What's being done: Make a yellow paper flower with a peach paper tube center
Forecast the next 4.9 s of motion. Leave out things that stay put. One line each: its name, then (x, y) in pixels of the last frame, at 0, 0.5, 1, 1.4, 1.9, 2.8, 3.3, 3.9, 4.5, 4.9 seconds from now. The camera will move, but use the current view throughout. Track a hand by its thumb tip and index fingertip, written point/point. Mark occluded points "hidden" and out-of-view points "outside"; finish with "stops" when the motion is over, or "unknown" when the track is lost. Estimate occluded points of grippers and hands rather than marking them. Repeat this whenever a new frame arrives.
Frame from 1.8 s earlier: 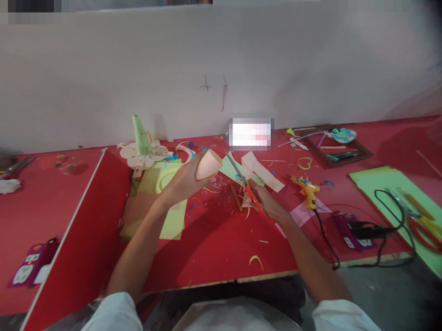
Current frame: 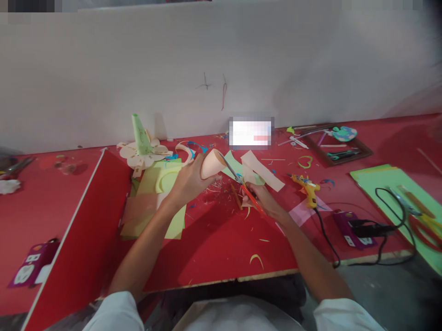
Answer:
peach paper cone: (211, 165) (209, 166) (210, 171) (211, 174) (210, 177) (210, 172) (218, 181) (208, 155) (196, 148) (196, 148)
scissors with red and yellow handles: (244, 187) (244, 185) (245, 187) (246, 188) (245, 189) (223, 208) (223, 208) (223, 208) (239, 200) (261, 188)
left hand: (220, 177)/(211, 155) (220, 179)/(212, 162) (218, 186)/(218, 163) (219, 189)/(221, 171) (216, 193)/(220, 178) (219, 184)/(215, 160) (225, 194)/(224, 169) (215, 168)/(210, 144) (178, 164)/(181, 164) (188, 184)/(185, 173)
right hand: (241, 198)/(244, 196) (243, 198)/(248, 196) (241, 195)/(246, 195) (242, 196)/(249, 197) (240, 201)/(246, 195) (238, 174)/(231, 178) (231, 183)/(217, 178) (244, 200)/(240, 198) (257, 205)/(250, 203) (276, 201)/(276, 202)

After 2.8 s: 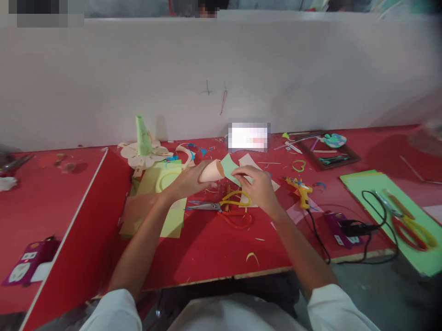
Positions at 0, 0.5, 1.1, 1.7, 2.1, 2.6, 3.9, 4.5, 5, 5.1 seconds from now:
peach paper cone: (210, 173) (217, 182) (208, 157) (196, 150) stops
scissors with red and yellow handles: (222, 208) (222, 208) (222, 208) (237, 200) (258, 189) (266, 195) stops
yellow paper sheet: (162, 199) (162, 199) (162, 199) (162, 199) (162, 199) (159, 201) (214, 194) (236, 199) (253, 189) (255, 193)
left hand: (218, 185)/(215, 162) (224, 194)/(224, 171) (215, 170)/(210, 147) (179, 165)/(182, 165) (188, 185)/(185, 174) (188, 187)/(188, 172) (198, 192)/(202, 179) (225, 234)/(230, 235) (222, 205)/(225, 208) (225, 191)/(223, 194)
right hand: (237, 175)/(230, 179) (230, 184)/(217, 178) (242, 201)/(238, 199) (254, 206)/(248, 203) (272, 202)/(271, 204) (235, 199)/(233, 201) (233, 175)/(232, 177) (247, 174)/(247, 176) (253, 175)/(250, 180) (253, 177)/(250, 182)

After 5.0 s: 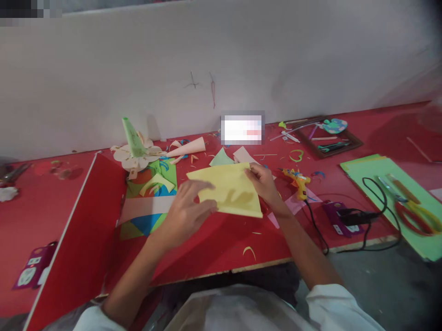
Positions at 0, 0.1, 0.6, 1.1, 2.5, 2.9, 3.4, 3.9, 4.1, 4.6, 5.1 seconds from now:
yellow paper sheet: (229, 189) (231, 193) (257, 174) (255, 174) (259, 174) (257, 169) (261, 168) (266, 164) (266, 160) (263, 161) (274, 145)
left hand: (211, 203)/(214, 206) (214, 189)/(213, 192) (221, 173)/(222, 174) (223, 175)/(223, 177) (232, 169)/(232, 169) (233, 167)/(231, 173) (234, 167)/(232, 173) (225, 165)/(225, 165) (222, 159)/(222, 151) (220, 158)/(224, 156) (226, 156)/(211, 129)
right hand: (244, 170)/(243, 175) (245, 172)/(242, 177) (263, 163)/(256, 167) (282, 136)/(275, 132) (253, 167)/(255, 176) (251, 166)/(260, 179) (255, 165)/(264, 179) (272, 161)/(274, 175) (277, 160)/(279, 175) (275, 161)/(274, 154) (251, 164)/(261, 177)

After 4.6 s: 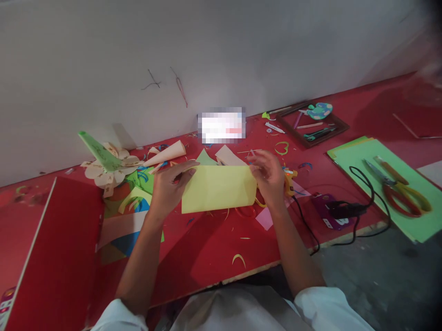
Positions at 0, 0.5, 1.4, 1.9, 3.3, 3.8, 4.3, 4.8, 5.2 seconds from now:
yellow paper sheet: (218, 188) (221, 176) (226, 170) (215, 190) (223, 185) (212, 164) (214, 177) (211, 182) (209, 191)
left hand: (193, 169)/(198, 166) (195, 169)/(175, 140) (211, 175)/(205, 174) (194, 176)/(194, 182) (201, 192)/(208, 192) (193, 175)/(192, 186) (194, 174)/(186, 171) (190, 174)/(187, 168) (189, 176)/(192, 173)
right hand: (254, 164)/(253, 156) (226, 174)/(240, 185) (241, 162)/(252, 178) (228, 172)/(241, 185) (235, 166)/(235, 171) (249, 170)/(229, 162) (228, 172)/(227, 173) (227, 173)/(229, 180) (225, 177)/(224, 174)

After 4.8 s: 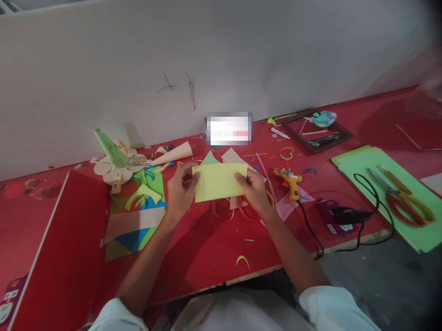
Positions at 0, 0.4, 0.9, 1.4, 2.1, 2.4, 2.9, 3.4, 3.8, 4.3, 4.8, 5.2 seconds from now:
scissors with red and yellow handles: (246, 200) (246, 200) (246, 200) (246, 200) (246, 200) (246, 200) (246, 200) (246, 200) (246, 200) (246, 200) (246, 200) (246, 190)
yellow paper sheet: (220, 182) (218, 190) (221, 196) (224, 192) (221, 192) (223, 210) (226, 199) (236, 185) (228, 202) (228, 203) (232, 204) (201, 164)
left hand: (200, 172)/(197, 167) (199, 175)/(201, 172) (207, 184)/(202, 182) (203, 185)/(197, 187) (200, 179)/(202, 182) (204, 185)/(205, 190) (218, 189)/(210, 199) (222, 192)/(213, 202) (219, 184)/(211, 195) (210, 179)/(216, 186) (216, 188)/(219, 182) (183, 170)/(180, 173)
right hand: (236, 174)/(236, 181) (234, 177)/(232, 175) (220, 188)/(239, 195) (226, 183)/(241, 192) (224, 184)/(240, 194) (221, 187)/(232, 198) (231, 177)/(232, 187) (246, 166)/(246, 178) (235, 174)/(239, 187) (238, 172)/(246, 186) (231, 177)/(237, 188) (250, 205)/(251, 199)

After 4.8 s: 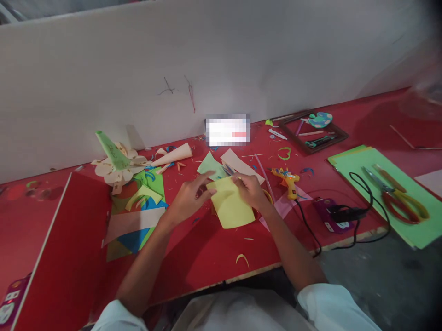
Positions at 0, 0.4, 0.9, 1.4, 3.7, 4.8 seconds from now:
scissors with red and yellow handles: (242, 186) (245, 188) (249, 192) hidden (230, 203) hidden
yellow paper sheet: (231, 202) (200, 164) (205, 162) (177, 143) (205, 167) (196, 175)
left hand: (215, 188)/(218, 181) (183, 170)/(180, 173) (192, 174)/(184, 166) (183, 169)/(184, 168) (183, 176)/(178, 190) (183, 175)/(176, 186)
right hand: (230, 176)/(236, 187) (249, 204)/(250, 199) (260, 205)/(257, 197) unknown

